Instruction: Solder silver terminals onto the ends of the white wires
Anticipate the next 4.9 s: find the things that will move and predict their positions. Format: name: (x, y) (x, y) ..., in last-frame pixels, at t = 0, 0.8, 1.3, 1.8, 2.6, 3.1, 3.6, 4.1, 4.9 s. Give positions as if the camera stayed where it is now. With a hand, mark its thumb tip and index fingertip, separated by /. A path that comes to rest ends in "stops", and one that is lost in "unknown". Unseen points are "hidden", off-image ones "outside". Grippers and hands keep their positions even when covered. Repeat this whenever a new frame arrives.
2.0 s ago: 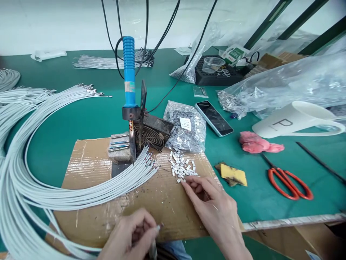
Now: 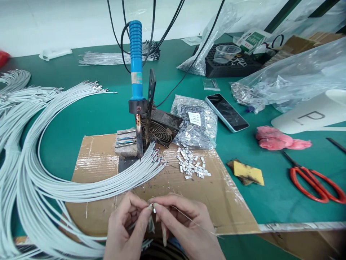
silver terminal: (155, 210) (156, 211) (156, 211) (155, 209) (156, 212) hidden hidden hidden (173, 219)
thin solder wire: (185, 215) (186, 218) (181, 212) (186, 216) (188, 220) (169, 210) (191, 226) (165, 208) (201, 219)
left hand: (153, 204)/(149, 216) (150, 207)/(152, 216) (148, 203)/(149, 214) (148, 205)/(150, 216) (148, 208)/(150, 215) (158, 202)/(150, 208) (160, 212)/(151, 216) (159, 216)/(150, 221) (157, 215)/(149, 217)
right hand: (151, 202)/(147, 202) (152, 205)/(148, 206) (154, 201)/(150, 209) (153, 202)/(149, 205) (150, 204)/(150, 212) (159, 209)/(149, 207) (162, 208)/(152, 203) (169, 218)/(151, 211) (169, 210)/(159, 208)

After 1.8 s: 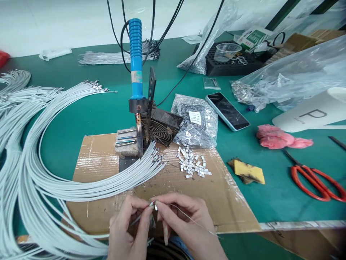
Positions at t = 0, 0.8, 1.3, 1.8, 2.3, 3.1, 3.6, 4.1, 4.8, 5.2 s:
silver terminal: (156, 208) (157, 211) hidden hidden hidden (174, 218) (168, 218) (163, 218) (161, 220) (161, 216)
thin solder wire: (187, 215) (189, 219) (170, 209) (192, 225) (166, 207) (202, 218) (200, 225) (190, 216) (188, 220) (192, 232)
left hand: (149, 204)/(151, 215) (149, 207)/(151, 214) (159, 201)/(151, 207) (160, 211)/(152, 215) (160, 215)/(151, 220) (158, 214)/(149, 216) (157, 214)/(154, 222) (159, 208)/(147, 215) stops
right hand: (154, 201)/(150, 204) (151, 203)/(151, 211) (160, 208)/(150, 206) (163, 207)/(153, 202) (170, 217)/(152, 210) (169, 209)/(160, 208) (163, 210)/(155, 222) (159, 208)/(153, 209) (156, 211)/(152, 210) (161, 216)/(152, 210)

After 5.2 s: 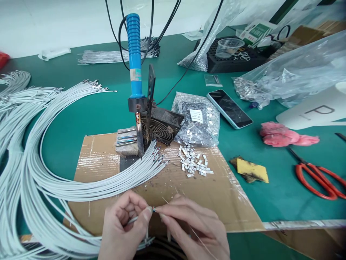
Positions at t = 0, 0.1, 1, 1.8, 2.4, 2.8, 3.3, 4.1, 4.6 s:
white wire: (134, 220) (133, 219) (134, 216) (135, 214) (137, 215) (137, 212) (129, 195) (128, 182) (128, 177)
silver terminal: (162, 216) (162, 215) (161, 206) (163, 206) (159, 208) (162, 205) (151, 184) (146, 170) (146, 166)
thin solder wire: (194, 232) (195, 231) (191, 210) (195, 213) (189, 213) (191, 220) (169, 193) (172, 192) (172, 186)
left hand: (158, 208)/(147, 214) (159, 206)/(146, 213) (158, 207)/(148, 210) (157, 205)/(149, 213) (157, 207)/(151, 214) (155, 204)/(151, 213) (145, 185)/(141, 192) (142, 173)/(139, 178) (140, 168)/(139, 174)
right hand: (162, 215)/(153, 210) (165, 213)/(154, 206) (160, 200)/(156, 202) (163, 199)/(162, 204) (157, 202)/(156, 209) (170, 197)/(157, 199) (174, 186)/(175, 205) (160, 176)/(163, 188) (158, 170)/(162, 182)

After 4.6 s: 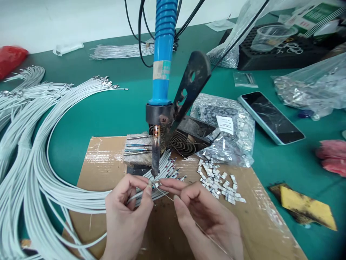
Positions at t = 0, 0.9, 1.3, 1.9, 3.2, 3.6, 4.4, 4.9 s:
white wire: (135, 196) (134, 188) (133, 188) stops
silver terminal: (157, 184) (157, 176) stops
thin solder wire: (194, 221) (201, 218) (200, 217) (200, 218) (196, 217) stops
left hand: (150, 186)/(148, 193) (147, 173)/(149, 181) (150, 177)/(149, 183) (148, 176)/(148, 183) (146, 179)/(147, 186) (146, 178)/(148, 185) (150, 180)/(148, 186) (149, 180)/(148, 187)
right hand: (174, 193)/(179, 212) (173, 183)/(180, 202) (174, 184)/(180, 203) (173, 184)/(179, 204) (170, 185)/(176, 203) stops

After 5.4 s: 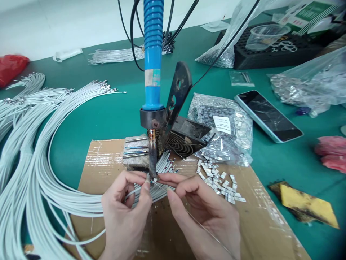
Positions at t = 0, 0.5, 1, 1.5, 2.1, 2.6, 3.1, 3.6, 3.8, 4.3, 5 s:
white wire: (132, 193) (132, 193) (132, 193) (132, 193) (132, 193) (133, 194) (133, 193) (132, 194) (132, 194) (133, 196) outside
silver terminal: (155, 180) (155, 181) (156, 181) (155, 181) (155, 181) (156, 181) (156, 180) (156, 182) (155, 182) (156, 184) outside
thin solder wire: (195, 219) (194, 219) (194, 220) (195, 220) (194, 220) (194, 218) (194, 218) (193, 217) (194, 219) (196, 222) (236, 206)
left hand: (146, 180)/(144, 187) (147, 180)/(145, 188) (149, 181)/(147, 189) (145, 180)/(145, 188) (144, 181)/(146, 189) (145, 182)/(146, 190) (149, 182)/(149, 188) (147, 182)/(148, 189) (148, 182)/(149, 190) (146, 184)/(147, 191) (157, 255)/outside
right hand: (168, 186)/(173, 203) (167, 186)/(172, 204) (167, 187)/(172, 205) (166, 188)/(171, 204) (165, 188)/(170, 202) (167, 186)/(172, 203) (165, 186)/(169, 201) (165, 187)/(169, 201) (163, 188)/(166, 200) (163, 190)/(169, 202) (276, 211)/(229, 198)

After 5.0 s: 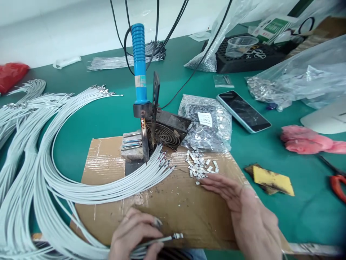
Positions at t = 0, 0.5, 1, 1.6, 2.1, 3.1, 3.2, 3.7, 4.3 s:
white wire: (154, 242) (165, 239) stops
white wire: hidden hidden (160, 239) (149, 216) (149, 221) (148, 222) (148, 222) (154, 218) (144, 218)
silver terminal: hidden (205, 186) (200, 190) (177, 204) (175, 221) (174, 224) (175, 224) (176, 224) hidden
thin solder wire: (216, 184) (261, 211) (239, 226) (215, 225) (210, 228) (213, 235) (214, 234) (208, 223) (194, 228)
left hand: (153, 230)/(158, 233) (104, 213)/(114, 205) (172, 236)/(170, 250) (166, 204)/(164, 212) (169, 209)/(167, 220) (163, 210)/(166, 225) (162, 209)/(167, 225) (160, 212)/(168, 222) (168, 205)/(160, 211)
right hand: (243, 182)/(211, 179) (228, 180)/(215, 182) (201, 191)/(201, 190) (176, 199)/(174, 204) (171, 208)/(164, 208) (170, 212)/(164, 219) (171, 212)/(165, 218) (170, 206)/(170, 220) (168, 212)/(159, 208)

